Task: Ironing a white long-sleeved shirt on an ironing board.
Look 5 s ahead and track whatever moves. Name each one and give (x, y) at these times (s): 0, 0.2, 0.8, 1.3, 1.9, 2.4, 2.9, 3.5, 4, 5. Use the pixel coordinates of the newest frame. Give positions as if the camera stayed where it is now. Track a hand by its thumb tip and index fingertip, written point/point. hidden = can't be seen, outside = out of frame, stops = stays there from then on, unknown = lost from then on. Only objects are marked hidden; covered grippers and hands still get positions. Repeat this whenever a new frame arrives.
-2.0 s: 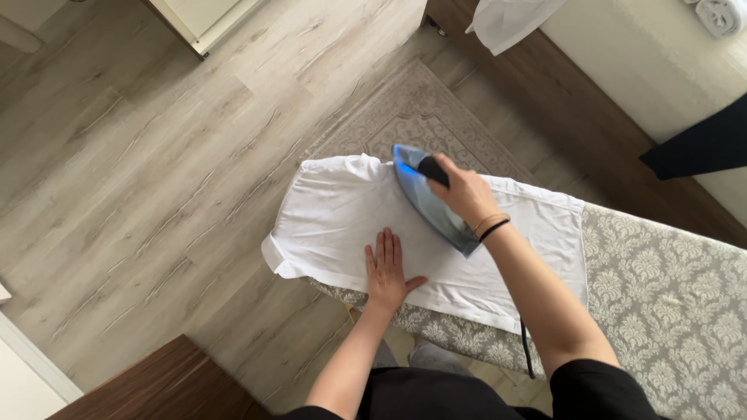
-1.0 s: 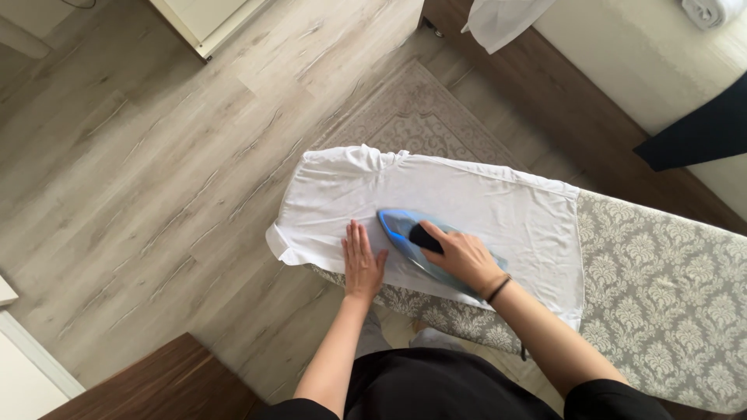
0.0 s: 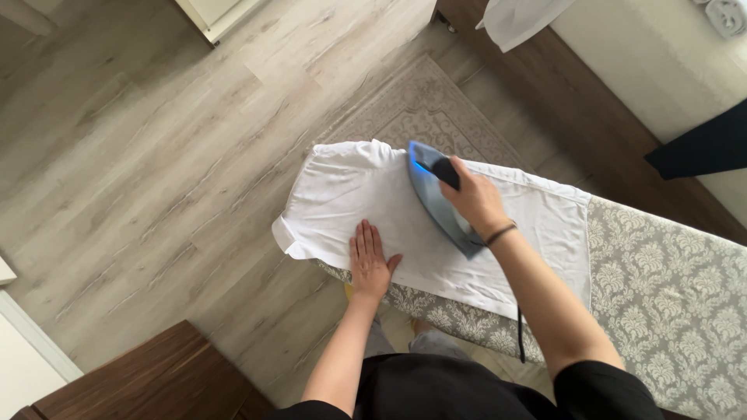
blue steam iron: (442, 195) (451, 228) (504, 212) (510, 203) (550, 237) (566, 256) (605, 246) (568, 210) (581, 238) (550, 326)
left hand: (401, 254)/(371, 225) (401, 254)/(370, 225) (416, 245)/(384, 220) (454, 258)/(431, 222) (457, 260)/(433, 221) (459, 260)/(435, 220) (472, 263)/(438, 227) (469, 267)/(433, 232) (450, 254)/(436, 232) (382, 272)/(364, 250)
right hand: (441, 184)/(449, 160) (451, 221)/(455, 194) (506, 198)/(518, 178) (509, 198)/(518, 170) (555, 233)/(570, 209) (572, 252)/(590, 227) (615, 247)/(621, 219) (578, 211)/(578, 185) (588, 238)/(592, 214) (551, 341)/(544, 313)

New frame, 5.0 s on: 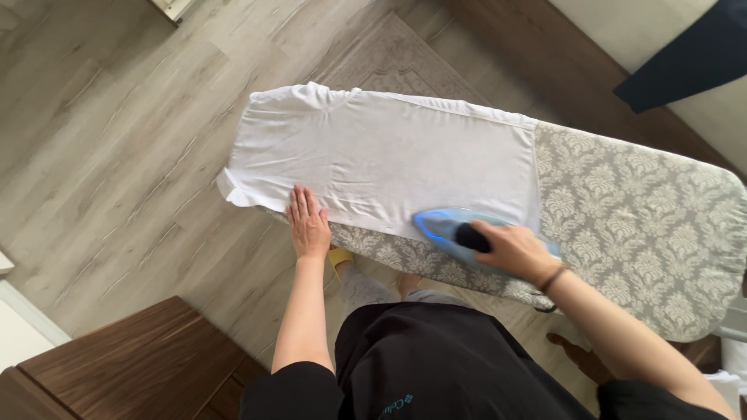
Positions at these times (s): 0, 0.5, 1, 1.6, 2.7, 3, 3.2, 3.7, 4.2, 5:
blue steam iron: (476, 239) (399, 225) (378, 227) (410, 234) (503, 223) (511, 239) (530, 216) (541, 241) (516, 256) (500, 257)
left hand: (323, 208)/(303, 187) (312, 214)/(298, 191) (309, 207)/(294, 190) (304, 202)/(290, 186) (416, 214)/(401, 182) (417, 212)/(403, 180) (418, 212)/(404, 179) (417, 213)/(405, 180) (369, 205)/(363, 185) (342, 219)/(332, 196)
right hand: (477, 252)/(472, 228) (400, 236)/(396, 213) (372, 236)/(373, 214) (408, 247)/(409, 226) (509, 225)/(529, 215) (515, 243)/(537, 232) (537, 218)/(560, 214) (550, 241)/(576, 234) (512, 272)/(518, 248) (500, 272)/(507, 253)

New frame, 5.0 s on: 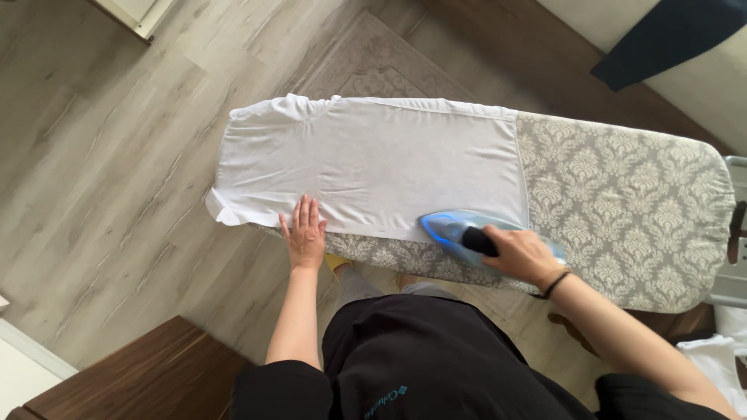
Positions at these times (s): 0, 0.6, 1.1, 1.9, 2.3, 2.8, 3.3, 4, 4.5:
blue steam iron: (486, 241) (353, 185) (332, 187) (330, 139) (389, 166) (473, 174) (494, 196) (447, 217) (296, 202)
left hand: (326, 219)/(313, 198) (310, 222)/(280, 202) (315, 218)/(282, 201) (313, 218)/(282, 200) (321, 203)/(291, 186) (387, 198)/(365, 168) (388, 196)/(366, 165) (299, 201)/(289, 190) (237, 209)/(239, 227)
right hand: (487, 257)/(492, 237) (348, 189)/(352, 169) (329, 195)/(330, 174) (332, 136)/(338, 119) (391, 164)/(403, 147) (484, 171)/(494, 155) (501, 194)/(520, 182) (448, 216)/(457, 197) (284, 212)/(286, 189)

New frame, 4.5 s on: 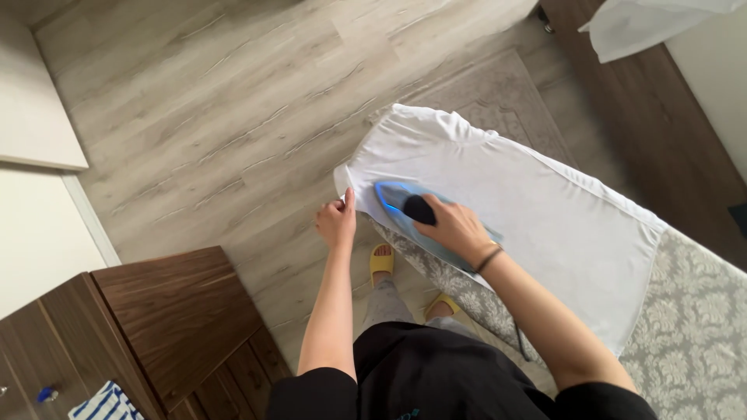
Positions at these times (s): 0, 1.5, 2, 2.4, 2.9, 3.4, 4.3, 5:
blue steam iron: (430, 219) (413, 217) (413, 217) (413, 217) (434, 221) (388, 180) (415, 152) (413, 148)
left hand: (352, 192)/(343, 207) (345, 196)/(341, 199) (353, 196)/(349, 200) (354, 195)/(349, 200) (357, 193)/(350, 201) (360, 209)/(353, 212) (358, 212)/(350, 216) (356, 213)/(348, 217)
right hand: (415, 224)/(424, 202) (408, 228)/(409, 208) (408, 229)/(410, 209) (408, 229)/(410, 210) (430, 235)/(428, 209) (387, 177)/(394, 158) (413, 144)/(426, 130) (410, 142)/(423, 124)

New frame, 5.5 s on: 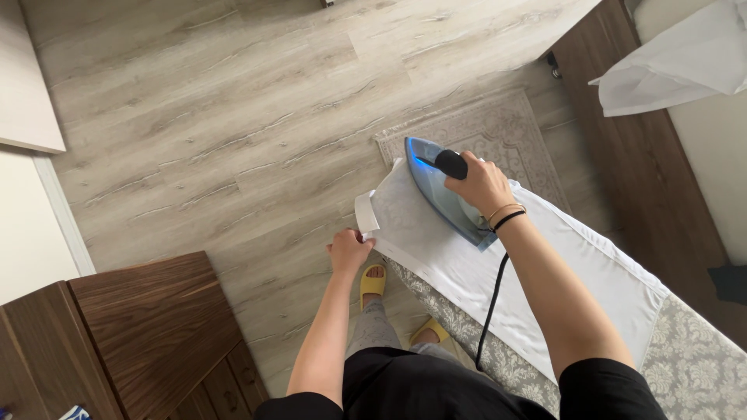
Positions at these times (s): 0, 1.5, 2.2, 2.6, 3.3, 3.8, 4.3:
blue steam iron: (447, 189) (449, 285) (492, 257) (529, 268) (566, 258) (544, 357) (656, 350)
left hand: (373, 243)/(365, 244) (364, 246)/(357, 247) (444, 273)/(435, 246) (461, 274)/(447, 237) (454, 264)/(450, 235) (478, 257)/(488, 232) (497, 294)/(505, 264)
right hand: (449, 179)/(461, 166) (444, 290)/(447, 267) (493, 260)/(505, 244) (531, 267)/(545, 255) (566, 248)/(589, 242) (519, 364)/(533, 350) (654, 346)/(670, 343)

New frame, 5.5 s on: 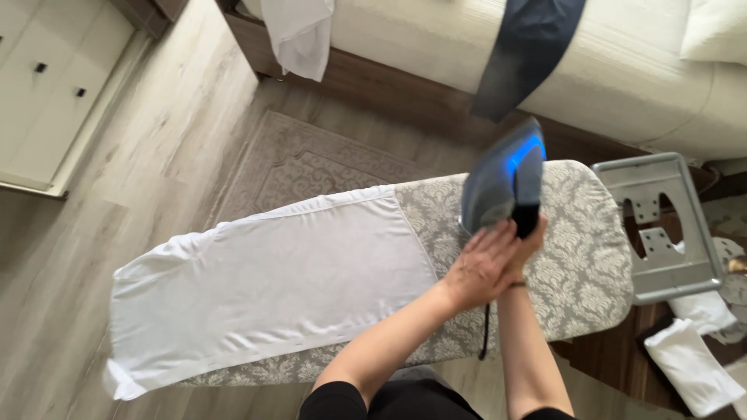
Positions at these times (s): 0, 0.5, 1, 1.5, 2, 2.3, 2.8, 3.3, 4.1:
blue steam iron: (504, 184) (513, 238) (453, 248) stops
white long-sleeved shirt: (271, 289) (271, 289) (291, 271) (305, 285) (256, 268) (263, 294) (274, 285) (279, 299) (308, 290)
left hand: (513, 269)/(514, 235) (403, 262)/(403, 243) (188, 218)/(179, 216) (155, 240)/(155, 245) (50, 285)/(56, 289) (12, 388)/(18, 386) (150, 318)/(136, 324) (122, 333)/(122, 333) (144, 265)/(141, 266)
right hand: (537, 217)/(528, 225) (496, 271)/(538, 269) (372, 182)/(376, 185) (395, 205)/(410, 208) (364, 253)/(367, 239) (396, 355)/(400, 335) (377, 283)/(397, 258) (365, 190)/(372, 192) (418, 192)/(427, 189)

